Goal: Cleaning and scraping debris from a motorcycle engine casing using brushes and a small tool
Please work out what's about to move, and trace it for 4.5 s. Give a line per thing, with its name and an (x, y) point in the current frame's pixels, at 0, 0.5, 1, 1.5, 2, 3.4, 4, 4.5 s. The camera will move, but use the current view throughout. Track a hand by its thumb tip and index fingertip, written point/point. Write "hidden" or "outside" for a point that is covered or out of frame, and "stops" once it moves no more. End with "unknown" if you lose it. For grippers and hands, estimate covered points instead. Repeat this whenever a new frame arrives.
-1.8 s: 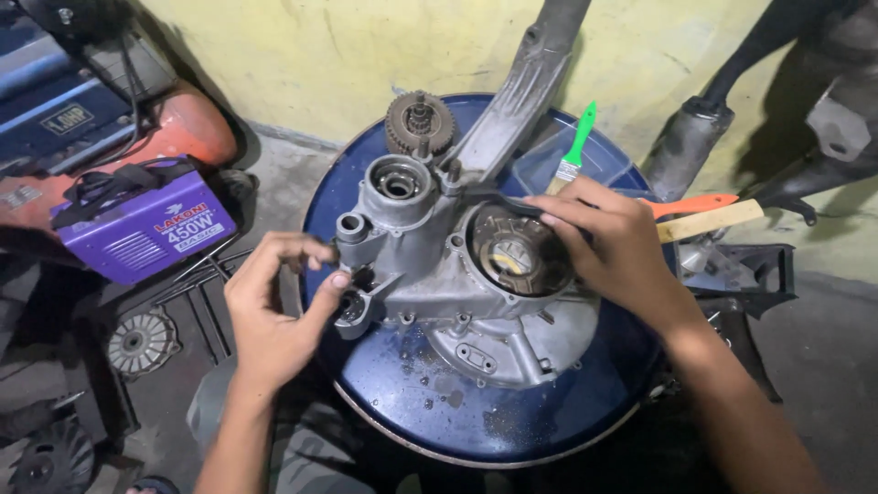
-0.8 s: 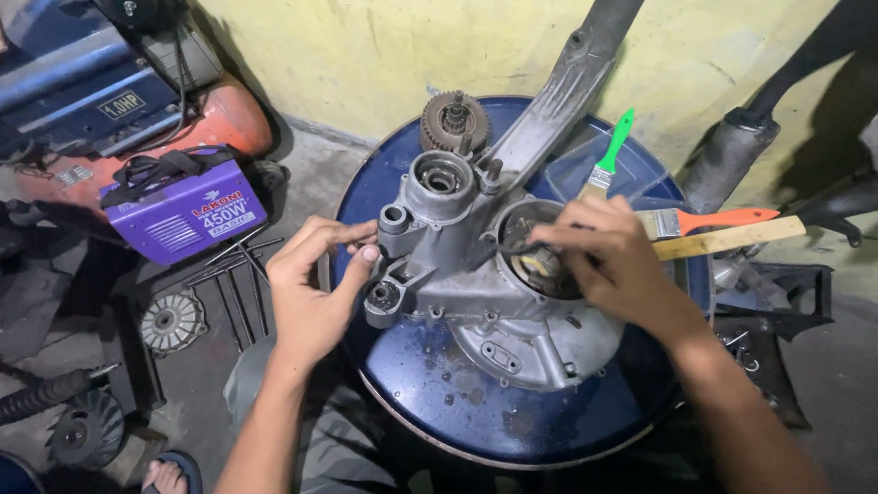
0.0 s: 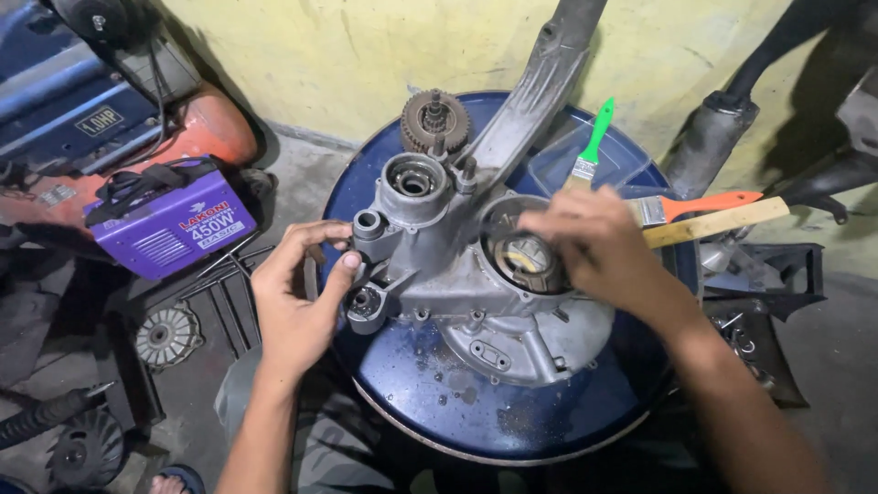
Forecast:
small black scrubbing brush: (538, 229) (535, 204) (508, 271) (702, 214) (703, 268) (718, 261) (584, 324) (567, 326)
left hand: (355, 250)/(349, 235) (355, 252)/(349, 230) (351, 252)/(351, 232) (342, 259)/(342, 239) (355, 260)/(341, 222) (357, 256)/(343, 223) (361, 262)/(342, 222) (332, 253)/(344, 222)
right hand: (549, 233)/(516, 224) (559, 215)/(529, 202) (532, 268)/(503, 267) (700, 203)/(719, 207) (697, 278)/(702, 269) (721, 264)/(734, 254) (591, 327)/(589, 314) (575, 333)/(573, 335)

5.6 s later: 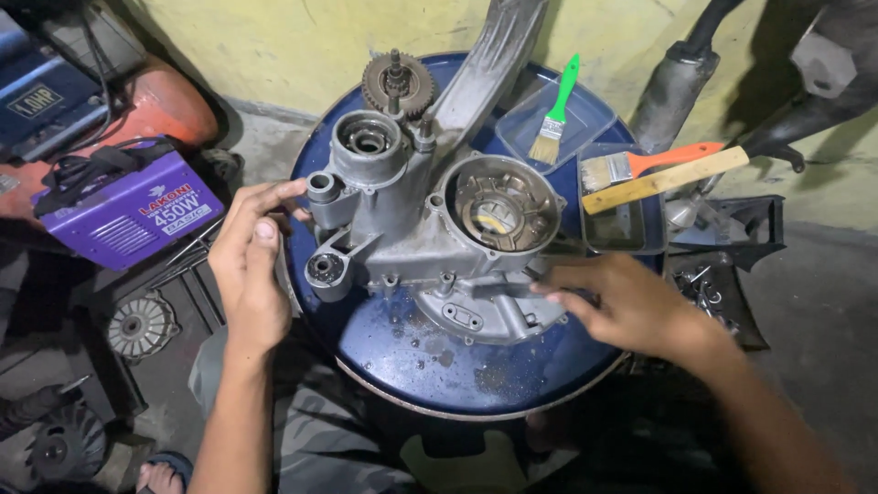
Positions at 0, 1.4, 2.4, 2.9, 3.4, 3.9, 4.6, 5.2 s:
small black scrubbing brush: (538, 285) (487, 303) (475, 303) (473, 282) (450, 293) (465, 283) (481, 276) (473, 284)
left hand: (263, 216)/(304, 181) (269, 224)/(304, 185) (290, 223)/(301, 193) stops
right hand: (553, 296)/(546, 308) (513, 320)/(494, 318) (476, 311)/(463, 309) (510, 287)/(485, 289) (462, 301)/(459, 294) (457, 284)/(458, 281) (473, 279)/(475, 267) (461, 290)/(466, 282)

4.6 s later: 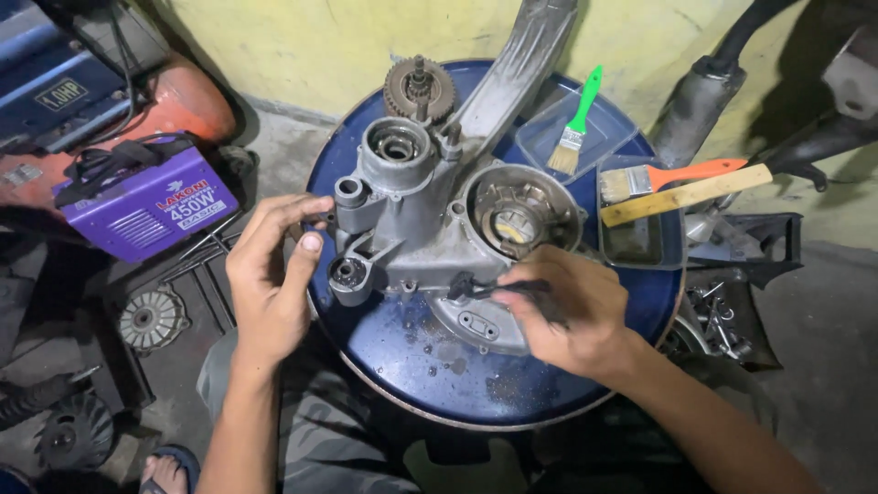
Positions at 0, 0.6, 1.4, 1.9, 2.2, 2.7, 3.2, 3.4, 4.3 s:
small black scrubbing brush: (503, 288) (494, 295) (495, 308) (502, 318) (499, 308) (494, 297) (485, 295) (544, 229) (494, 165)
left hand: (314, 228)/(328, 198) (315, 228)/(328, 200) (311, 249)/(320, 212) (252, 248)/(275, 217) (276, 268)/(290, 230) (288, 266)/(293, 227) (305, 262)/(314, 229) (311, 275)/(317, 242) (336, 265)/(334, 226)
right hand: (495, 291)/(497, 279) (481, 300)/(487, 293) (500, 316)/(503, 308) (511, 326)/(506, 316) (486, 309)/(500, 313) (481, 300)/(491, 301) (465, 296)/(479, 298) (548, 217)/(555, 219) (508, 129)/(513, 128)

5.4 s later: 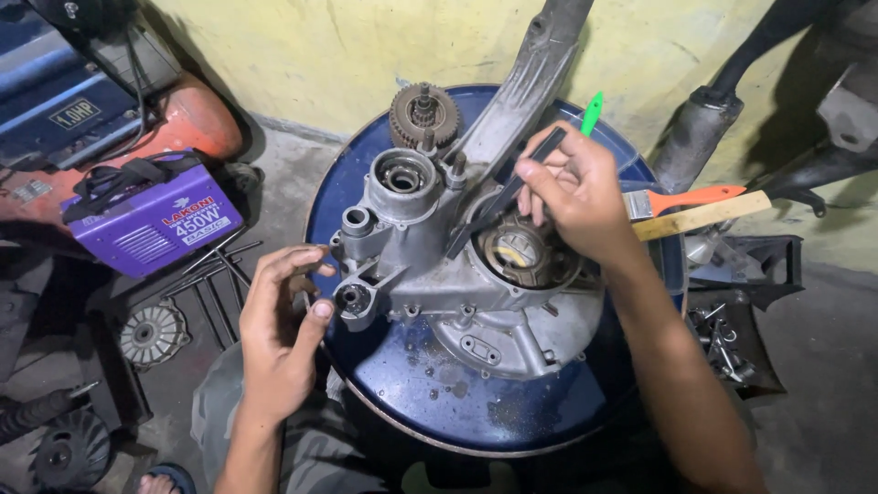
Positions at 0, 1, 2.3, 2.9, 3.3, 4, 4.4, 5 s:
small black scrubbing brush: (505, 192) (664, 147) (485, 214) (507, 196) (502, 205) (502, 206) (514, 191) (508, 203)
left hand: (322, 299)/(318, 258) (349, 305)/(333, 256) stops
right hand: (520, 162)/(528, 161) (672, 122)/(682, 126) (499, 183)/(502, 183) (526, 162)/(528, 165) (524, 167)/(528, 167) (520, 172)/(523, 174) (533, 162)/(537, 163) (522, 175)/(527, 173)

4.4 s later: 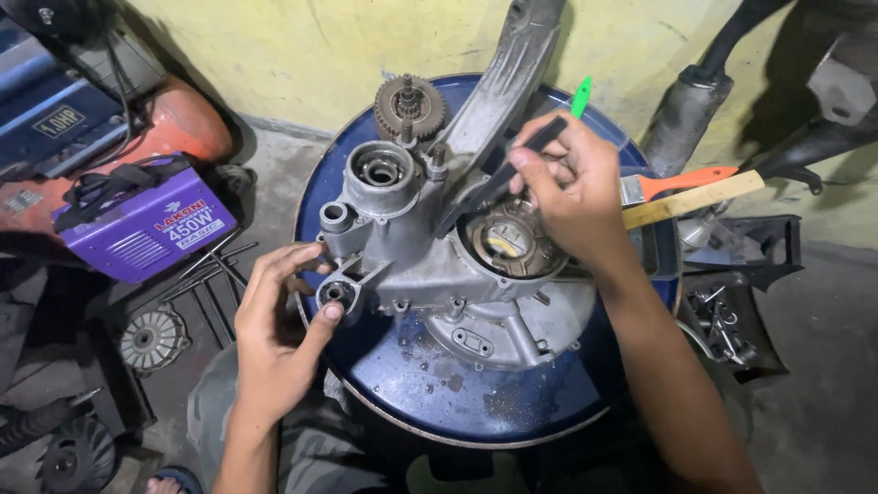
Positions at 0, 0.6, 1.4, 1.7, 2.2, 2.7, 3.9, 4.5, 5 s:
small black scrubbing brush: (497, 180) (491, 192) (502, 195) (494, 193) (499, 183) (500, 180) (502, 218) (483, 231) (537, 285)
right hand: (514, 149)/(519, 150) (505, 163)/(509, 161) (511, 166)/(512, 173) (499, 170)/(501, 174) (511, 141)/(511, 145) (510, 142)/(510, 140) (497, 175)/(497, 183) (485, 211)/(478, 223) (551, 272)/(545, 272)

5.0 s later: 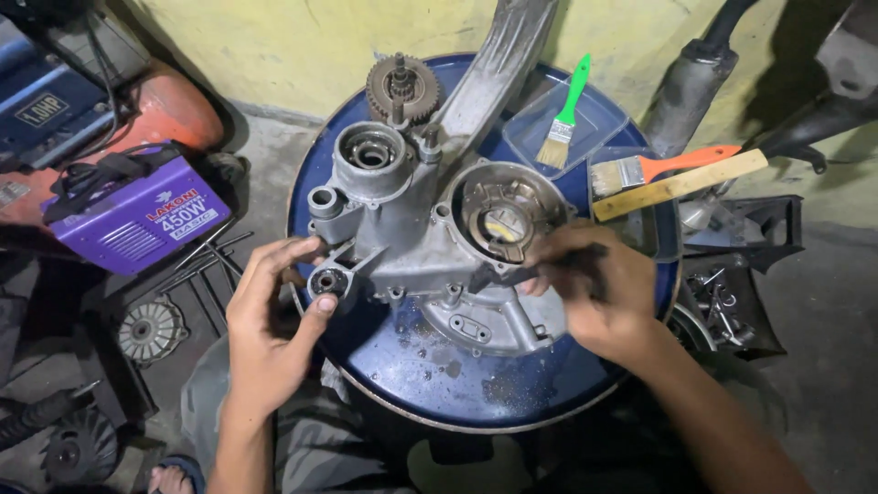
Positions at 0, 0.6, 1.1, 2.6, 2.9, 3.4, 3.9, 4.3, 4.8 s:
small black scrubbing brush: (535, 270) (535, 320) (524, 307) (558, 310) (545, 325) (541, 299) (569, 273) (622, 272) (606, 276)
left hand: (330, 291)/(317, 246) (328, 287)/(309, 239) (330, 287)/(311, 239) (315, 291)/(293, 242) (316, 289)/(302, 247) (330, 288)/(316, 245) (332, 289)/(320, 247) (327, 290)/(309, 273) (327, 290)/(310, 287)
right hand: (549, 257)/(543, 257) (522, 321)/(518, 318) (521, 309)/(525, 307) (555, 302)/(565, 309) (586, 336)/(547, 321) (569, 308)/(553, 296) (583, 287)/(582, 283) (626, 278)/(625, 274) (605, 287)/(603, 280)

